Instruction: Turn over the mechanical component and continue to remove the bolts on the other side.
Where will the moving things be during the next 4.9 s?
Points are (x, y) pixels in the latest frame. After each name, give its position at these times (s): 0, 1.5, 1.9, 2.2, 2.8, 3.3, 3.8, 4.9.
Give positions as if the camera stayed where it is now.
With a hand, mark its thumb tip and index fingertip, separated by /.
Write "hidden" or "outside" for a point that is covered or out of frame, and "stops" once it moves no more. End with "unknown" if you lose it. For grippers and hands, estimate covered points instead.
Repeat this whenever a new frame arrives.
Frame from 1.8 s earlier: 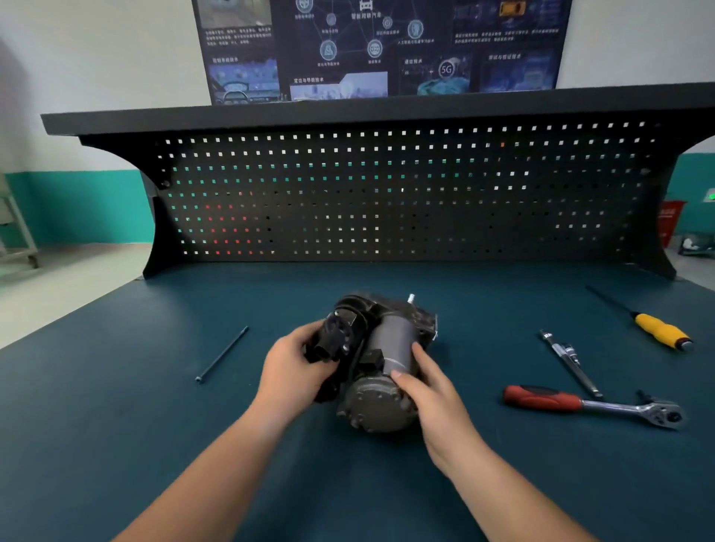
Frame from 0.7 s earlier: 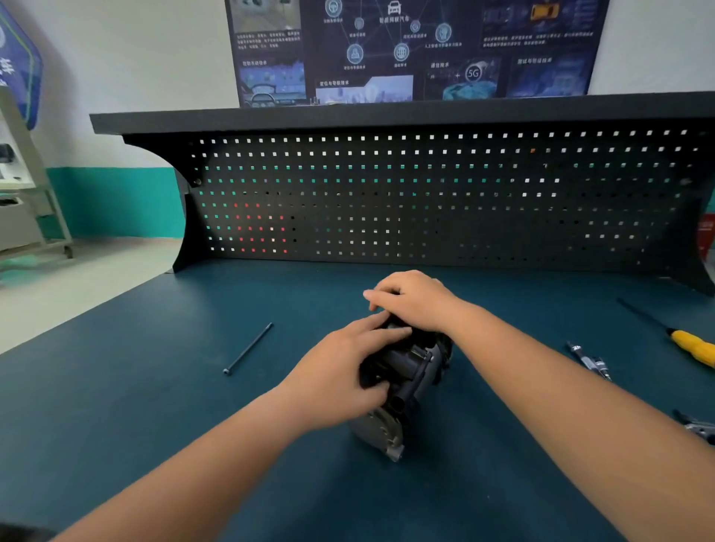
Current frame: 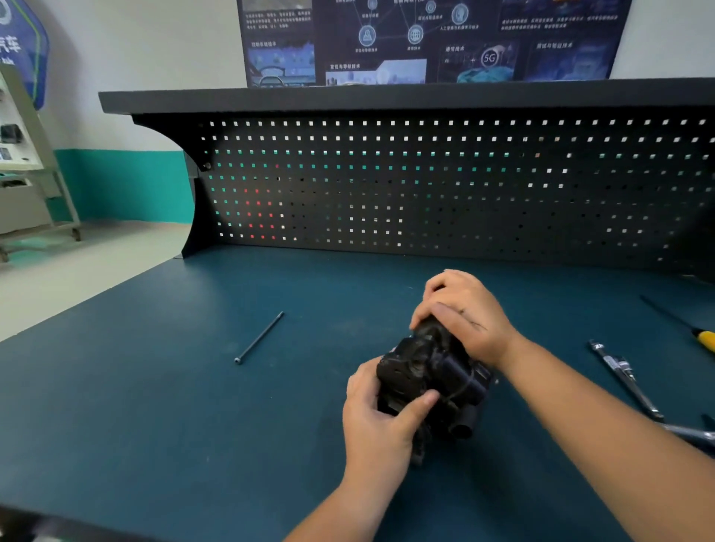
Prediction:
black and gray air compressor unit: (436, 380) (457, 369) (459, 368) (461, 368) (462, 371) (468, 388) stops
red-handled ratchet wrench: (684, 432) (684, 432) (635, 409) (618, 401) (619, 500) outside hidden outside
left hand: (441, 391)/(412, 364) (472, 427)/(469, 397) unknown
right hand: (427, 296)/(410, 327) (557, 364)/(558, 346) unknown

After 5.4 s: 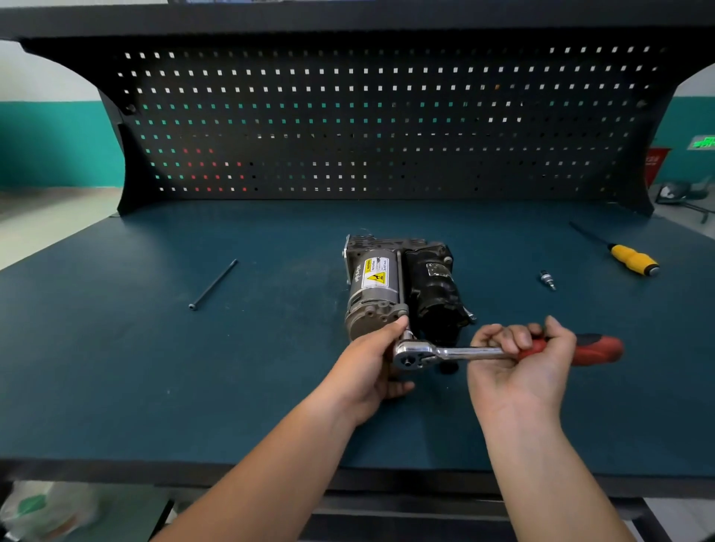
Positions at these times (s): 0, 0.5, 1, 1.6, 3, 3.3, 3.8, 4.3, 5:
red-handled ratchet wrench: (514, 352) (468, 270) (466, 271) (411, 263) (328, 293) (468, 286) (491, 293) (494, 295) (496, 298)
metal socket extension bar: (468, 316) hidden hidden hidden hidden hidden hidden hidden (531, 277)
left hand: (412, 319)/(416, 339) (414, 328)/(412, 339) (410, 326)/(418, 334) (410, 335)/(421, 338) (408, 331)/(416, 338) stops
right hand: (542, 310)/(540, 333) (437, 216)/(445, 238) (445, 223)/(455, 227) (364, 231)/(370, 234) (270, 276)/(298, 289) (457, 243)/(456, 251) (509, 255)/(488, 255) (459, 312)/(456, 312) (552, 304)/(562, 303)

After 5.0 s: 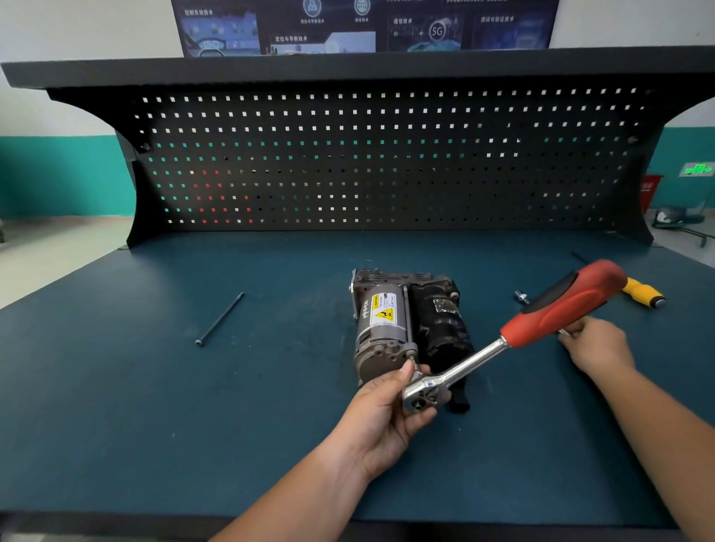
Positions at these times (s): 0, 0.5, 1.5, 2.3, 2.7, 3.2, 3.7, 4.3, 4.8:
red-handled ratchet wrench: (508, 340) (512, 345) (523, 380) (393, 323) (521, 367) (379, 322) (400, 313) (507, 342) (339, 336)
metal socket extension bar: (538, 310) (544, 323) stops
left hand: (419, 369)/(437, 382) (418, 370)/(437, 383) (416, 372)/(443, 375) (424, 389)/(435, 384) (419, 375)/(434, 385) (419, 379)/(434, 382) (414, 378)/(426, 375) (417, 371)/(432, 380) (420, 374)/(424, 382)
right hand: (561, 338)/(571, 337) (553, 346)/(504, 308) (564, 346)/(547, 356) (350, 302)/(355, 307) (567, 324)/(539, 339) (326, 303)/(342, 310) (354, 295)/(362, 305) (498, 291)/(504, 316) (282, 325)/(320, 345)

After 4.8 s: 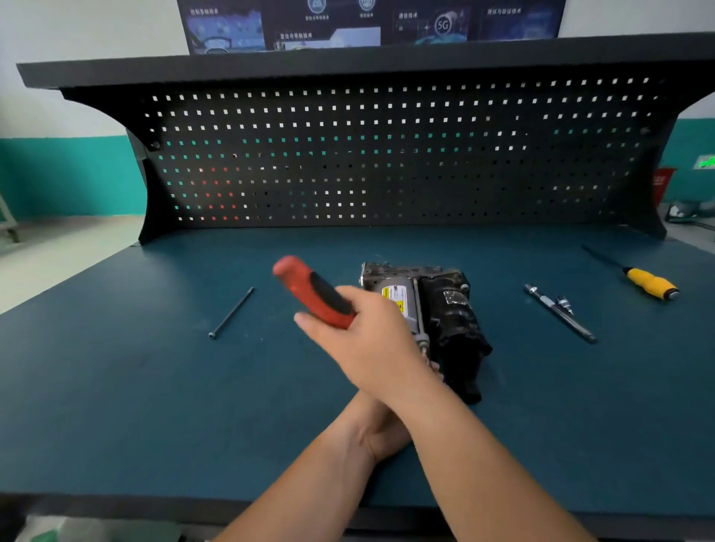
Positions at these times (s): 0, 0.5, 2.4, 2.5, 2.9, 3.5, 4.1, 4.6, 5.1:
red-handled ratchet wrench: (352, 325) (536, 369) (348, 330) (397, 309) (536, 359) (357, 326) (537, 356) (455, 293) (438, 299)
right hand: (296, 314)/(334, 333) (556, 335)/(554, 357) (299, 323)/(335, 338) (339, 292)/(367, 312) (551, 324)/(550, 341) (308, 316)/(343, 332) (554, 323)/(550, 343) (412, 255)/(427, 270) (398, 266)/(413, 282)

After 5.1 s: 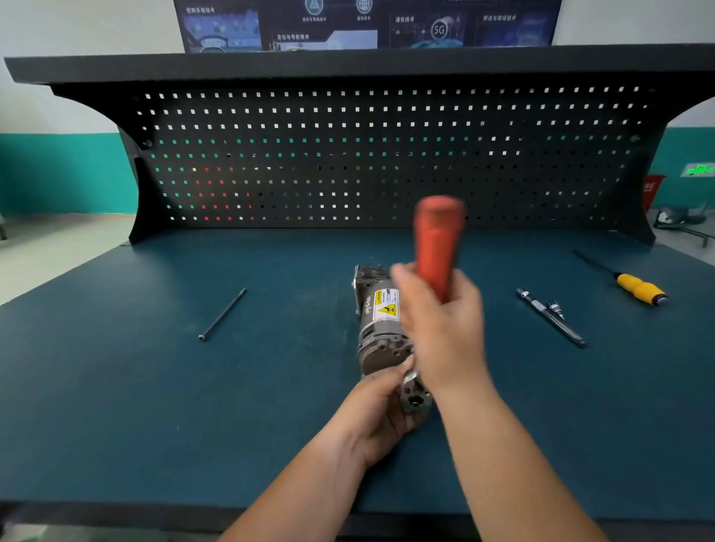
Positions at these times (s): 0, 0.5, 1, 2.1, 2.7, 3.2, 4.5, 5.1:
red-handled ratchet wrench: (430, 304) (522, 354) (345, 335) (348, 337) (528, 365) (450, 299) (420, 311) (493, 323)
right hand: (390, 270)/(406, 286) (536, 316)/(537, 341) (298, 325)/(331, 337) (301, 328)/(322, 345) (540, 328)/(540, 351) (408, 268)/(419, 287) (377, 282)/(383, 288) (469, 278)/(471, 308)

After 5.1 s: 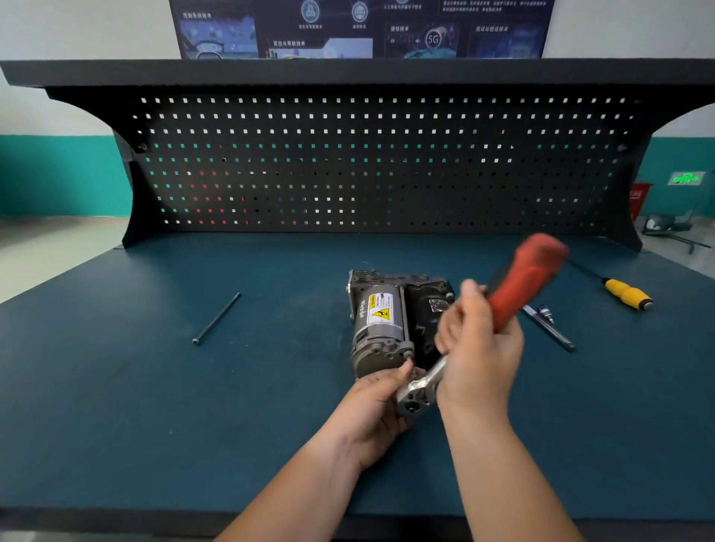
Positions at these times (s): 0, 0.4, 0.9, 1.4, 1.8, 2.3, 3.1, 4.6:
red-handled ratchet wrench: (484, 326) (513, 361) (361, 330) (516, 377) (406, 317) (512, 357) (400, 314) (510, 361)
left hand: (417, 367)/(430, 378) (417, 365)/(435, 375) (417, 380)/(421, 383) (417, 366)/(431, 380) (423, 380)/(435, 378) (417, 370)/(429, 382) (424, 386)/(426, 383) (417, 370)/(431, 381)
right hand: (460, 283)/(462, 311) (523, 320)/(523, 342) (312, 307)/(329, 321) (534, 339)/(527, 359) (357, 292)/(366, 306) (531, 313)/(521, 336) (358, 278)/(368, 289) (505, 319)/(512, 336)

